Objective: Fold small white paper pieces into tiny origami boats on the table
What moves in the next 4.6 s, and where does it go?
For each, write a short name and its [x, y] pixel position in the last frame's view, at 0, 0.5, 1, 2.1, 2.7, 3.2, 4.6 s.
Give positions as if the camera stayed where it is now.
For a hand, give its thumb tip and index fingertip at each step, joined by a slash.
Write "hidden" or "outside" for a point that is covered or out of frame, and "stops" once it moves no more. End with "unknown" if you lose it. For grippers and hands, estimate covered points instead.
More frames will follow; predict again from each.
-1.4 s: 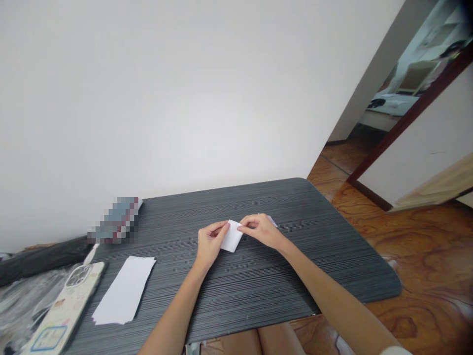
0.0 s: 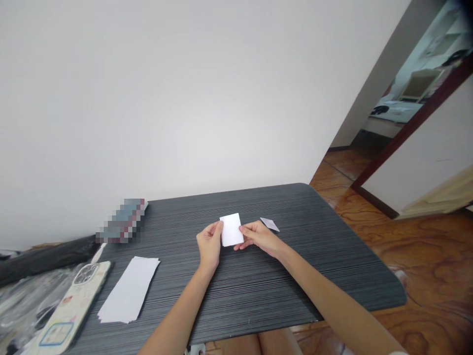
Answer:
white paper sheet: [231, 230] [236, 227] [238, 226] [246, 232] [245, 234] [247, 235] [241, 229]
left hand: [223, 223]/[225, 222] [226, 223]/[229, 223] [229, 225]/[230, 225] [235, 231]/[235, 235] [236, 232]/[237, 229] [240, 236]/[240, 237] [235, 228]/[236, 233]
right hand: [238, 227]/[235, 239] [241, 224]/[240, 229] [241, 227]/[243, 232] [247, 219]/[248, 221] [246, 219]/[247, 222] stops

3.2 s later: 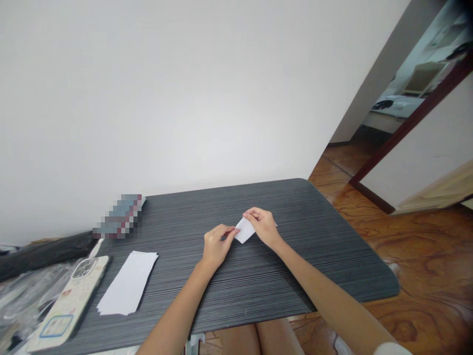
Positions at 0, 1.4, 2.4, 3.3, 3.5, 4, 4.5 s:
white paper sheet: [245, 230] [239, 224] [234, 220] [236, 233] [237, 231] stops
left hand: [237, 231]/[237, 232] [232, 223]/[233, 228] [227, 222]/[227, 228] [229, 222]/[232, 231] [224, 219]/[230, 226] [233, 224]/[235, 226] [229, 226]/[233, 224]
right hand: [243, 214]/[244, 218] [243, 215]/[241, 218] [237, 228]/[239, 233] [238, 226]/[241, 235] [240, 222]/[244, 233] [241, 222]/[239, 227] [245, 224]/[239, 226]

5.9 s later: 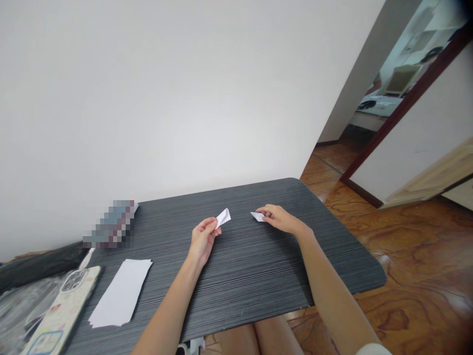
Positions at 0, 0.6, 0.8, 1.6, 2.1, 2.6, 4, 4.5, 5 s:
white paper sheet: [223, 217] [224, 218] [224, 218] [225, 218] [231, 224] [231, 231] [235, 238] [234, 231] [234, 235]
left hand: [218, 222]/[217, 220] [219, 222]/[219, 220] [219, 223]/[218, 220] [221, 223]/[217, 219] [232, 231]/[227, 220] [228, 229]/[231, 226] [230, 230]/[232, 232] [233, 233]/[234, 234] [227, 230]/[228, 232]
right hand: [264, 217]/[255, 213] [262, 220]/[261, 219] [266, 218]/[264, 220] [242, 217]/[240, 210] [234, 220]/[235, 220] [231, 227]/[231, 225] [234, 229]/[235, 230] [236, 223]/[237, 225] [235, 226]/[236, 228]

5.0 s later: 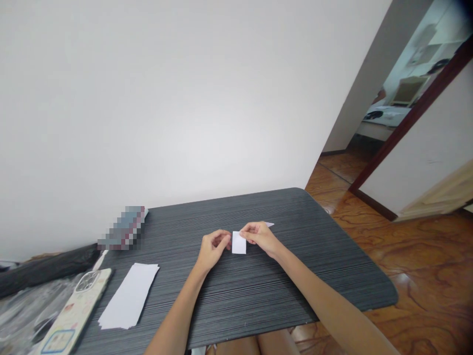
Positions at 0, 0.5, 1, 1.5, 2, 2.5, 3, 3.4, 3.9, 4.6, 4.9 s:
left hand: [232, 238]/[233, 239] [230, 234]/[229, 232] [229, 232]/[227, 231] [229, 233]/[231, 232] [229, 233]/[232, 233] [231, 236]/[233, 233] [233, 236]/[233, 234] [232, 236]/[233, 231] [232, 237]/[231, 225] [237, 242]/[236, 230] [234, 238]/[234, 226]
right hand: [239, 234]/[240, 236] [239, 234]/[233, 226] [234, 237]/[233, 231] [239, 238]/[230, 237] [241, 238]/[231, 239] [241, 239]/[232, 242] [241, 242]/[232, 244] [241, 237]/[235, 239] [238, 239]/[237, 233] [235, 244]/[237, 239] [240, 241]/[238, 229]

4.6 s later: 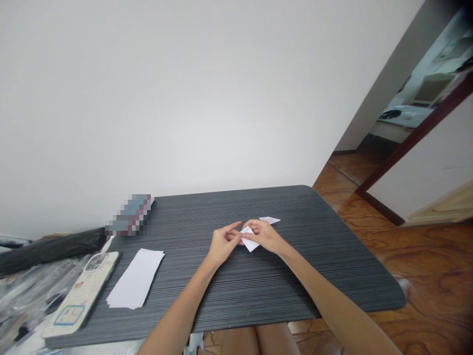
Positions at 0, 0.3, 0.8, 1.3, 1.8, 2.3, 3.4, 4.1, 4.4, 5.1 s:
white paper sheet: [249, 239] [247, 235] [244, 226] [243, 224] [243, 222] [245, 222] [245, 225] [246, 224] [246, 224] [250, 229]
left hand: [243, 234]/[242, 222] [241, 231]/[241, 219] [234, 226]/[236, 222] [236, 227]/[236, 225] [240, 230]/[240, 228] [240, 230]/[240, 226] [242, 230]/[241, 228] [240, 228]/[239, 227] [240, 228]/[238, 228] [245, 231]/[243, 229]
right hand: [242, 236]/[243, 232] [247, 234]/[245, 222] [245, 228]/[246, 232] [250, 228]/[239, 227] [246, 228]/[243, 228] [246, 226]/[248, 227] [246, 225]/[251, 228] [244, 226]/[245, 230] [244, 228]/[245, 229] [242, 229]/[246, 235]

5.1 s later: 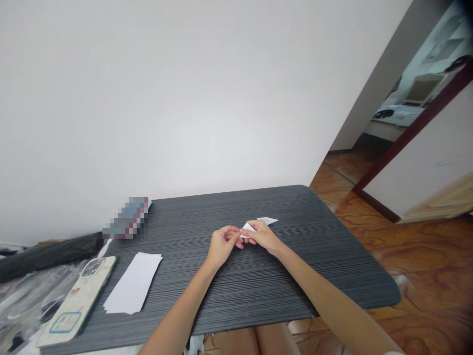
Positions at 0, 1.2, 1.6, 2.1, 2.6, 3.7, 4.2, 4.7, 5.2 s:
white paper sheet: [248, 230] [241, 234] [240, 229] [239, 231] [238, 229] [241, 241] stops
left hand: [242, 232]/[241, 230] [237, 230]/[238, 231] [235, 229]/[238, 225] [236, 229]/[239, 226] [237, 230]/[241, 227] [241, 248]/[244, 241] [241, 246]/[245, 243] [238, 240]/[243, 244] [237, 237]/[237, 239]
right hand: [240, 230]/[244, 236] [241, 229]/[240, 232] [244, 225]/[241, 227] [239, 230]/[236, 224] [239, 233]/[234, 225] [243, 236]/[241, 236] [246, 246]/[240, 244] [250, 238]/[248, 243] [252, 236]/[250, 238]

